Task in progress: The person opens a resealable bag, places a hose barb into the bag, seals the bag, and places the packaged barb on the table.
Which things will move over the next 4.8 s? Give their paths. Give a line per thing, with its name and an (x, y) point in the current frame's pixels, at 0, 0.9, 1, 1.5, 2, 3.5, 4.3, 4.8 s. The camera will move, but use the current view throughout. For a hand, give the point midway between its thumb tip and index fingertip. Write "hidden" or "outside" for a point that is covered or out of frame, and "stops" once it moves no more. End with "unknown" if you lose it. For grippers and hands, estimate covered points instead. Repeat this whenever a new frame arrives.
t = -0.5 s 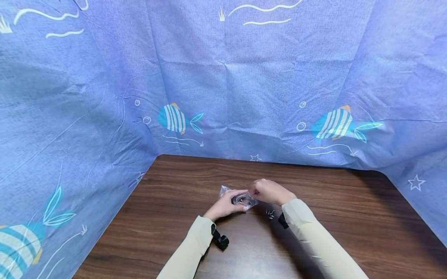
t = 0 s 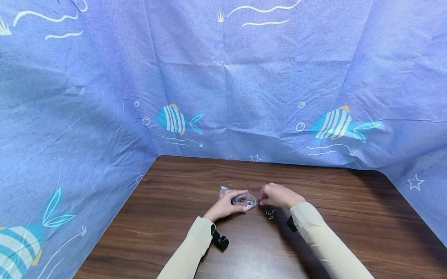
small metal hose barb: hidden (271, 211) (271, 211) (271, 210) (270, 208) (254, 195) (250, 195) hidden
right hand: (262, 206) (275, 215) (275, 216) (275, 215) (274, 212) (257, 199) (252, 199) (259, 203)

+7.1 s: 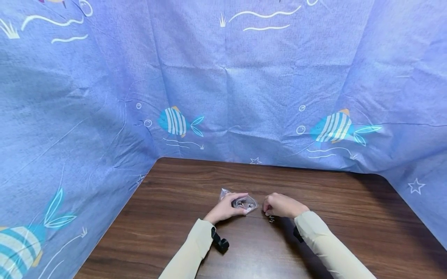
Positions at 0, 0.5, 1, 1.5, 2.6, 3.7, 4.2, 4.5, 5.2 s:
small metal hose barb: (265, 213) (265, 213) (264, 212) (260, 205) (248, 198) hidden hidden hidden hidden
right hand: (267, 215) (268, 216) (267, 215) (262, 208) (250, 201) (259, 207) (268, 214) (270, 215) (272, 217)

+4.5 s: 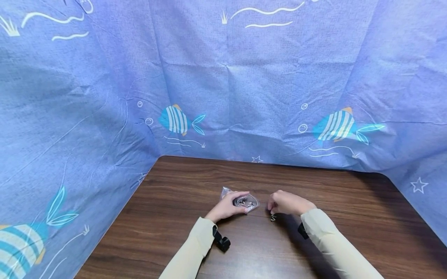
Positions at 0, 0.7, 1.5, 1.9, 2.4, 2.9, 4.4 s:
small metal hose barb: (272, 216) (273, 215) (271, 212) (266, 206) (260, 200) (254, 195) hidden
right hand: (272, 214) (274, 215) (273, 214) (269, 208) (262, 202) (257, 200) (259, 205)

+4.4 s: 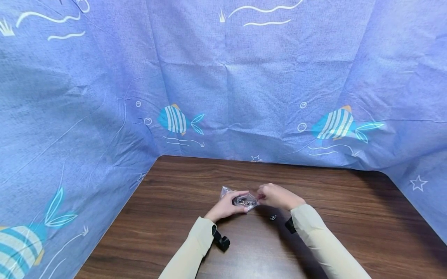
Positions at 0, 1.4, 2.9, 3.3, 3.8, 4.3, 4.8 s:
small metal hose barb: (275, 217) (274, 217) (272, 212) (267, 206) (260, 200) (255, 196) (252, 195)
right hand: (259, 204) (277, 221) (274, 214) (270, 208) (261, 203) (256, 201) (254, 201)

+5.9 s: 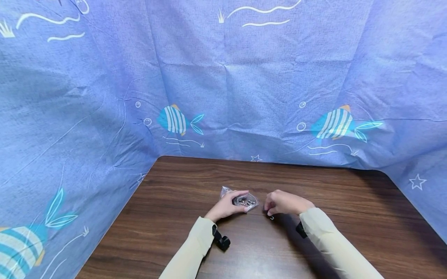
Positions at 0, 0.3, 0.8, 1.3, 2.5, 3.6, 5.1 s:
small metal hose barb: (272, 217) (272, 217) (271, 217) (271, 217) (269, 214) (258, 201) (252, 197)
right hand: (268, 215) (272, 218) (273, 219) (273, 218) (272, 215) (259, 203) (254, 202)

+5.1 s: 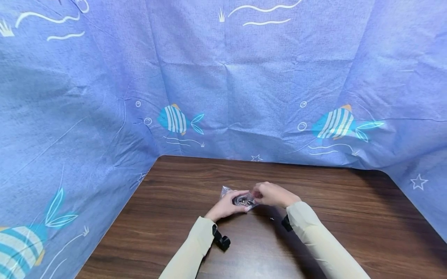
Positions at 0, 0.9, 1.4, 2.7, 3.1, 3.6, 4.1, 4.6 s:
small metal hose barb: (272, 219) (272, 219) (272, 219) (271, 218) (270, 216) (266, 207) (261, 201) (256, 196)
right hand: (255, 202) (265, 216) (273, 222) (274, 221) (272, 218) (269, 209) (263, 204) (258, 199)

